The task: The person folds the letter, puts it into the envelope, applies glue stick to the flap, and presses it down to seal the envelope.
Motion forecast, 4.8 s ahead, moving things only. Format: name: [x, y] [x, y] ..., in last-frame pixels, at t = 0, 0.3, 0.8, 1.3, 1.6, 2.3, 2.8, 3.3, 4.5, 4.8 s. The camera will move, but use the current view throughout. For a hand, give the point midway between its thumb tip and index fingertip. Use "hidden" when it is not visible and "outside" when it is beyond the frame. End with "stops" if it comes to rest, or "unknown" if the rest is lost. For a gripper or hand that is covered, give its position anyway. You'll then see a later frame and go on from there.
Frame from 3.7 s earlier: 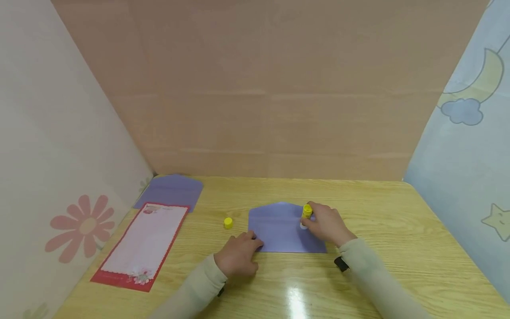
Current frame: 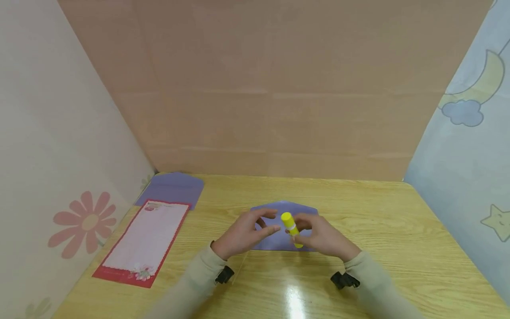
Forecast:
yellow glue stick: [292, 229] [325, 208] [345, 206] stops
yellow glue stick cap: [287, 218] [328, 200] [348, 199] stops
left hand: [283, 225] [277, 242] [271, 253] [263, 246] [259, 226] [261, 227] [263, 234] [278, 239] [277, 239] [268, 237]
right hand: [293, 234] [326, 212] [348, 210] [352, 232] [323, 233] [313, 225] [311, 238] [289, 240] [298, 239] [311, 237]

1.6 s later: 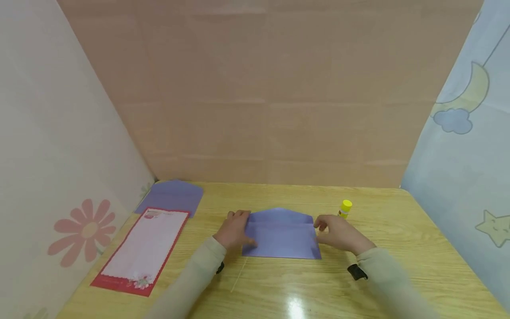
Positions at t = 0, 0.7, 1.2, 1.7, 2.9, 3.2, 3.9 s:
left hand: [257, 232] [260, 233] [262, 240] [277, 245] [275, 245] [266, 243] [263, 245]
right hand: [321, 238] [311, 231] [309, 243] [288, 246] [296, 244] [309, 243] [318, 243]

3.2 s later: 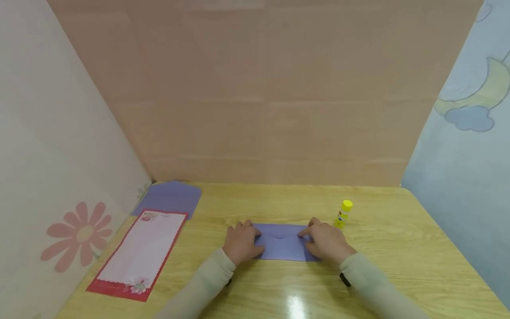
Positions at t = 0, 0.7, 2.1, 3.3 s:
purple envelope: [282, 242] [284, 242] [274, 214] [272, 202]
left hand: [265, 245] [262, 247] [268, 258] [265, 263]
right hand: [309, 244] [318, 244] [284, 232] [283, 212]

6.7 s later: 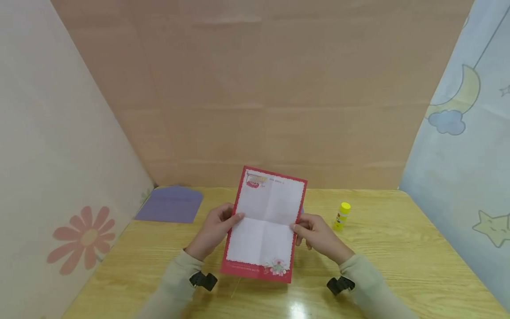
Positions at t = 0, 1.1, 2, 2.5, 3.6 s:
red-bordered letter paper: [265, 223] [278, 245] [280, 250] [273, 250] [277, 264]
left hand: [246, 217] [247, 229] [268, 234] [273, 239] [279, 251]
right hand: [295, 233] [306, 224] [295, 229] [288, 229] [271, 239]

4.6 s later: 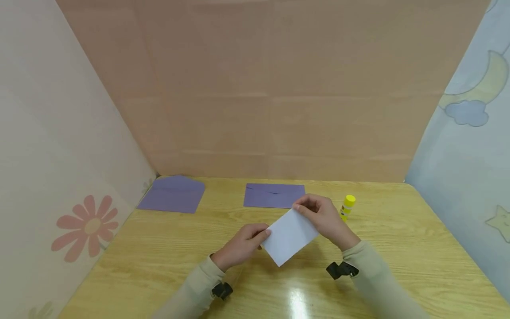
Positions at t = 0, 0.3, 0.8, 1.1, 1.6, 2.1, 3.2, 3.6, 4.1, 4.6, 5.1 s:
purple envelope: [172, 196] [172, 196] [172, 196] [172, 196] [172, 196] [172, 196] [173, 222] [194, 232] [238, 237] [259, 238] [260, 237]
red-bordered letter paper: [289, 236] [274, 234] [277, 235] [280, 237] [278, 241] [287, 252] [304, 250] [308, 250] [310, 251] [319, 253] [319, 253]
left hand: [277, 237] [268, 225] [265, 226] [262, 227] [262, 230] [226, 215] [208, 234] [228, 253] [269, 272] [266, 255] [248, 244]
right hand: [298, 210] [296, 224] [299, 225] [301, 225] [296, 228] [300, 240] [316, 245] [319, 244] [322, 245] [321, 247] [323, 253]

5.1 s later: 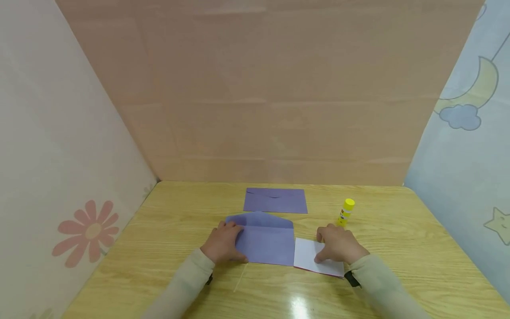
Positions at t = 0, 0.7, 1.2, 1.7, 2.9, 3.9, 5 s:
purple envelope: [259, 241] [257, 241] [259, 241] [281, 251] [288, 255] [290, 256] [282, 220]
red-bordered letter paper: [319, 257] [319, 259] [310, 242] [292, 212] [282, 226] [283, 230] [293, 216]
left hand: [248, 248] [247, 249] [248, 248] [266, 256] [271, 257] [273, 245] [259, 232]
right hand: [323, 257] [329, 253] [323, 238] [310, 219] [300, 224] [292, 237] [299, 222]

